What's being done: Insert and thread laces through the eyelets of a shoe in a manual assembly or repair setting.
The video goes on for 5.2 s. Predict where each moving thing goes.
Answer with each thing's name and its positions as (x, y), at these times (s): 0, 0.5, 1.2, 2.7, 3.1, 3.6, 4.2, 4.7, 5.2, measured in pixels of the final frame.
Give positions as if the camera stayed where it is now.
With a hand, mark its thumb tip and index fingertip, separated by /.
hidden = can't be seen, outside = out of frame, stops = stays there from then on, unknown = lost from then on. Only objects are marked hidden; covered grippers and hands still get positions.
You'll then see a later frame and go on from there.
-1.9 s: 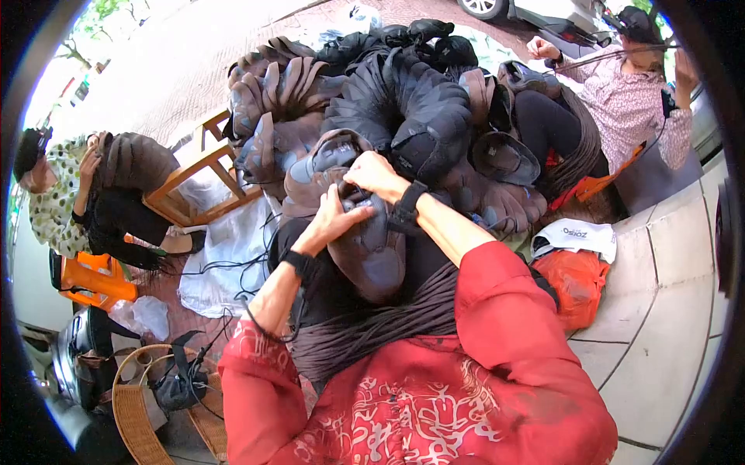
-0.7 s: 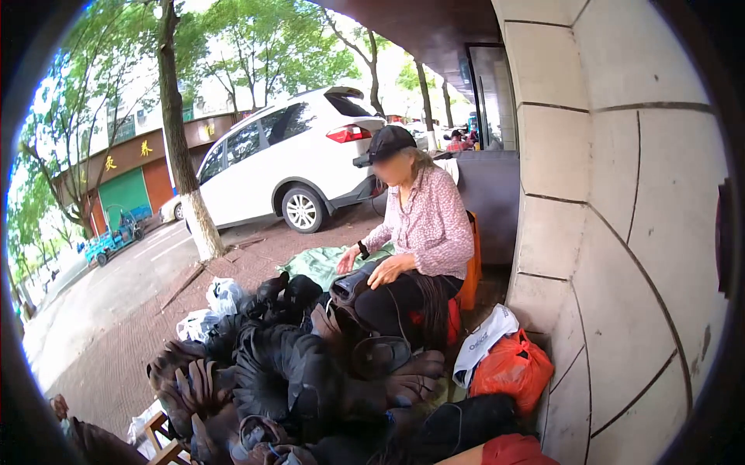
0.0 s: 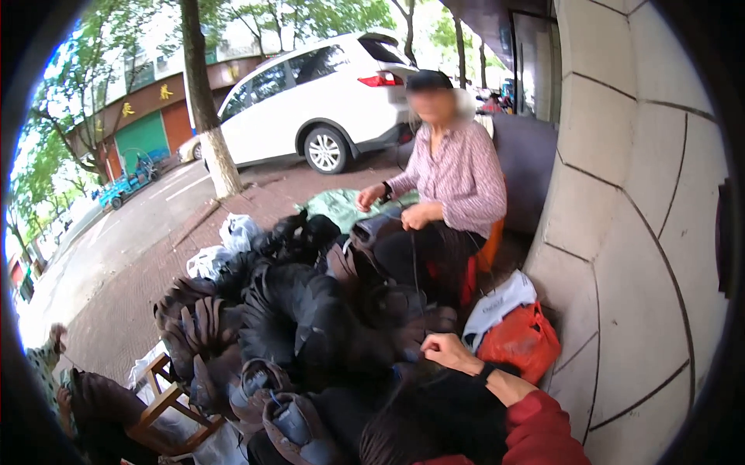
dark brown shoelace: hidden hidden (351, 451) (328, 418) (324, 433) stops
left hand: outside outside outside (281, 423)/(271, 412) (277, 425)/(273, 422) (300, 443)/(301, 443) (306, 440)/(306, 442) (314, 441)/(308, 443) (312, 439)/(305, 442)
right hand: (426, 353)/(424, 349) (401, 374)/(390, 365) (381, 404)/(385, 399) (329, 411)/(328, 412) (333, 426)/(329, 424) (330, 434)/(333, 429) stops

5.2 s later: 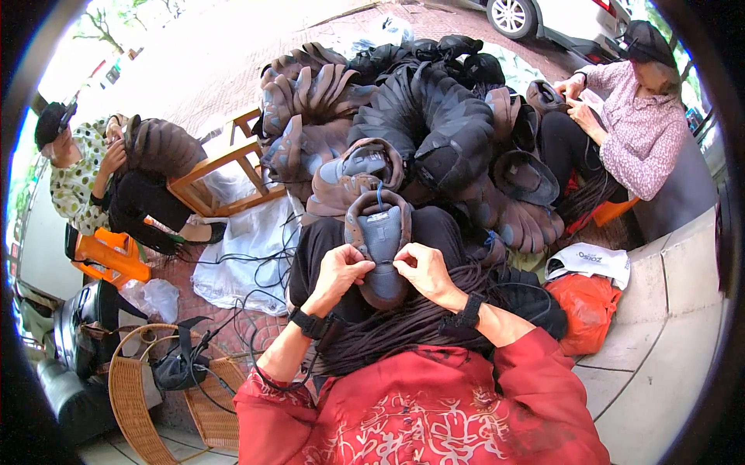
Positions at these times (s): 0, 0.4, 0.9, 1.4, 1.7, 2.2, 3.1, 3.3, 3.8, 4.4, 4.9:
left hand: (373, 262)/(363, 263) (374, 262)/(364, 262) (374, 263)/(369, 260) (380, 271)/(380, 261) stops

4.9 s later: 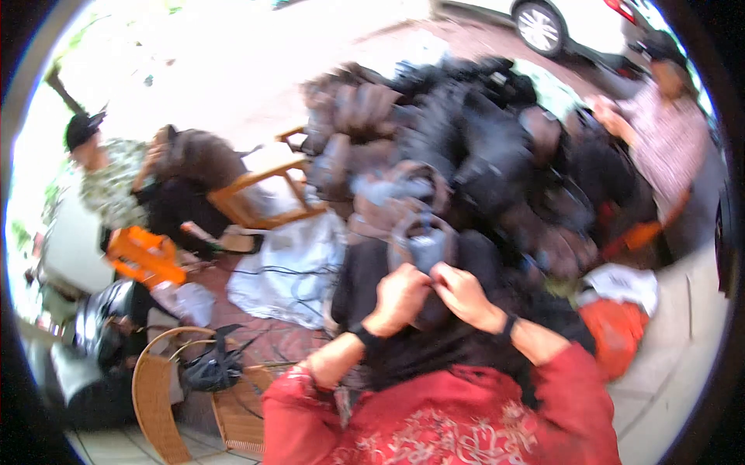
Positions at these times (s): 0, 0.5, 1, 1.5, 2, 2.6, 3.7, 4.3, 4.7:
brown shoe upper with blue-grey tongue: (424, 258) (439, 255) (442, 251) (442, 258) (432, 265) (431, 265) (432, 265) (427, 258) (438, 267)
dark brown shoelace: (430, 279) (451, 281) (450, 277) (450, 279) (434, 283) (435, 284) (435, 286) (431, 280) (435, 287)
left hand: (429, 285)/(429, 281) (440, 283)/(437, 279) (444, 281)/(441, 278) (439, 285)/(442, 277) (425, 291)/(425, 280) (426, 293)/(427, 281) (431, 297)/(433, 284) (426, 291)/(426, 284) (410, 284)/(406, 284)
right hand: (440, 282)/(440, 278) (455, 289)/(454, 280) (451, 285)/(454, 283) (451, 285)/(448, 275) (442, 286)/(448, 283) (445, 285)/(447, 280) (445, 284)/(446, 283) (440, 286)/(439, 283) (448, 294)/(452, 284)

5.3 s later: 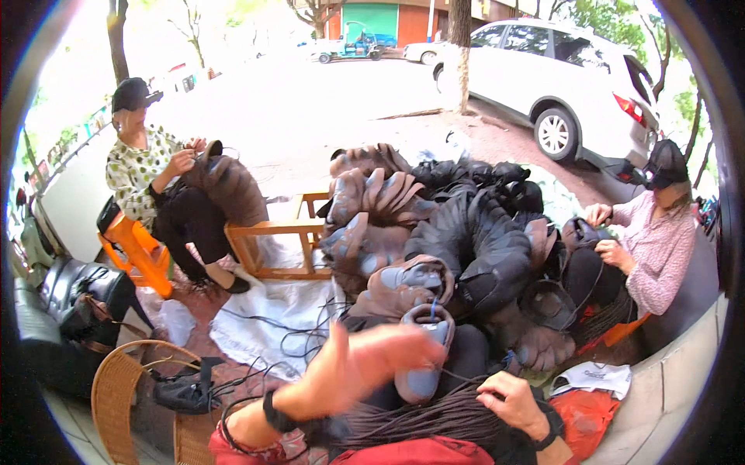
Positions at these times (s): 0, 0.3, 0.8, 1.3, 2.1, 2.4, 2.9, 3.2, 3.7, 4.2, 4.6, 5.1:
dark brown shoelace: (456, 375) (416, 366) (416, 366) (416, 366) (416, 366) (416, 366) (417, 365) (417, 365) (414, 365) (423, 363) (412, 367) (448, 350)
right hand: (480, 398)/(483, 389) (484, 403)/(487, 396) (487, 409)/(489, 403) (491, 410)/(497, 403) (475, 464)/(474, 452) outside (468, 411)/(466, 405) (435, 378)/(438, 366) (493, 373)/(493, 378) (636, 374)/(639, 377) (653, 376)/(652, 375) (669, 377)/(671, 367)

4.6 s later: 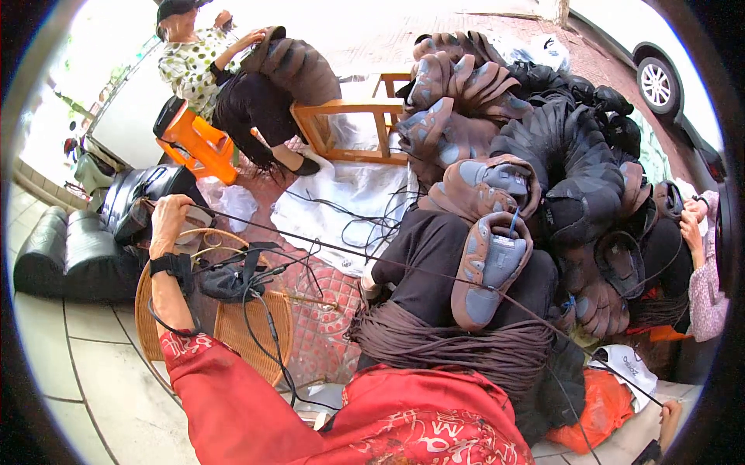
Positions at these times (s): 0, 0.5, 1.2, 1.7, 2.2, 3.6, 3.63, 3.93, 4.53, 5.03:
dark brown shoelace: (475, 284) (526, 279) (498, 286) (507, 304) (495, 292) (481, 285) (481, 284) (476, 281) stops
left hand: (188, 205)/(189, 200) (196, 162)/(203, 151) (501, 261)/(505, 250) (513, 271)/(509, 267) (505, 274)/(499, 275) (490, 261)/(488, 262) (482, 256)/(481, 257) (465, 277)/(463, 279) (461, 285)/(460, 289) (463, 281)/(467, 267)

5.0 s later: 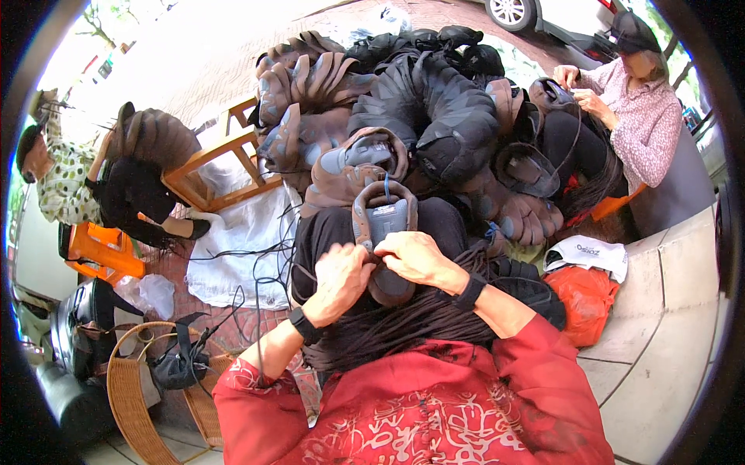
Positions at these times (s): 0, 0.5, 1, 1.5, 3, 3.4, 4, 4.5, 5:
dark brown shoelace: (375, 258) (370, 262) (369, 260) (397, 260) (398, 243) (385, 259) (361, 241) stops
left hand: (368, 265)/(364, 250) (366, 272)/(365, 255) (369, 271)/(363, 257) (386, 226)/(385, 220) (390, 232)/(399, 226) (367, 218)/(355, 177) (339, 196)/(346, 194) stops
right hand: (384, 258)/(377, 252) (378, 263)/(377, 261) (376, 258)/(375, 254) (401, 208)/(404, 202) (404, 245)/(408, 237) (443, 210)/(434, 214) (352, 198)/(350, 199) (348, 203)/(346, 205) (350, 202)/(344, 209)

